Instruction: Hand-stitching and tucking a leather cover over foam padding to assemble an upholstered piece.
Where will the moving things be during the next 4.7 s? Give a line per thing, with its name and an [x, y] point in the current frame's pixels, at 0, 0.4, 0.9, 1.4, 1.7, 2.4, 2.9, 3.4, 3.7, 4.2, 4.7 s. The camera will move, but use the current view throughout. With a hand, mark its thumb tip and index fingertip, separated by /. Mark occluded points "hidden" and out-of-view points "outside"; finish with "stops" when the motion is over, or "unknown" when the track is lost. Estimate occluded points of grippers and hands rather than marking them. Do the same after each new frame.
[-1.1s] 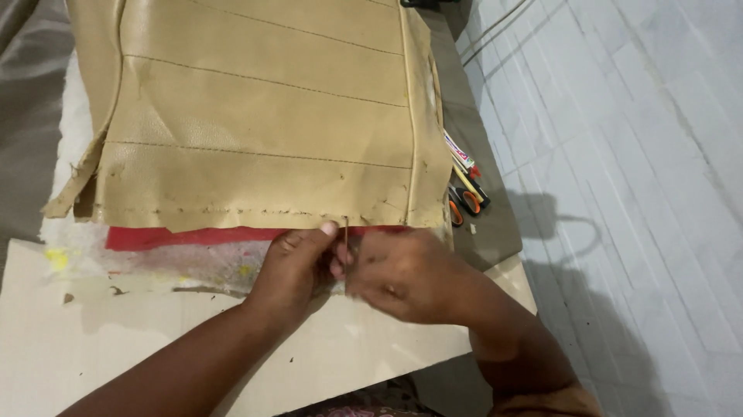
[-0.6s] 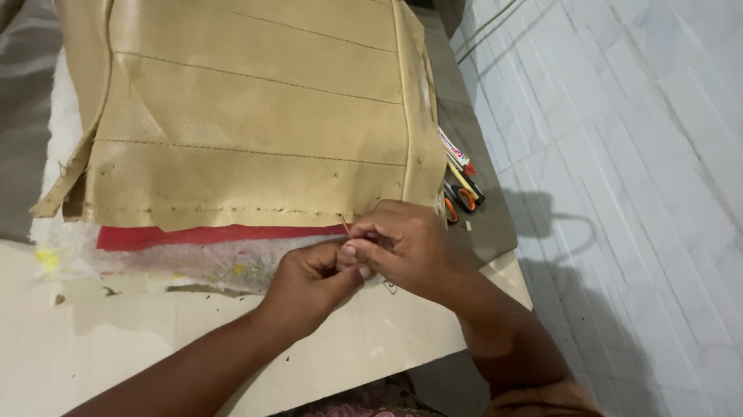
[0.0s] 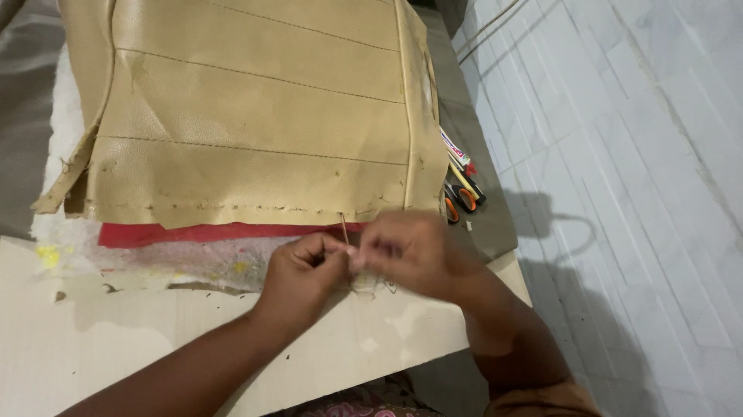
brown thread: [347, 241] [361, 293] [364, 291] [363, 290] [363, 291] [358, 295] [353, 307] [341, 271] [339, 283] [331, 272] [341, 289]
sewing needle: hidden [362, 235] [353, 226] [344, 217] [345, 216] [303, 211] hidden hidden hidden hidden hidden
left hand: [356, 255]/[358, 259] [343, 253]/[353, 244] [327, 227]/[335, 239] [326, 225]/[332, 250] [310, 216]/[325, 249] [322, 215]/[331, 253] [307, 226]/[313, 249] [315, 216]/[325, 256] [305, 218]/[316, 261] [310, 213]/[317, 266] [298, 213]/[302, 262]
right hand: [350, 267]/[356, 264] [372, 264]/[374, 269] [388, 217]/[369, 208] [363, 212]/[355, 218] [361, 212]/[355, 213] [346, 203]/[339, 212] [277, 232]/[286, 225] [357, 316]/[351, 307] [311, 227]/[328, 212] [355, 361]/[364, 356] [328, 213]/[332, 222]

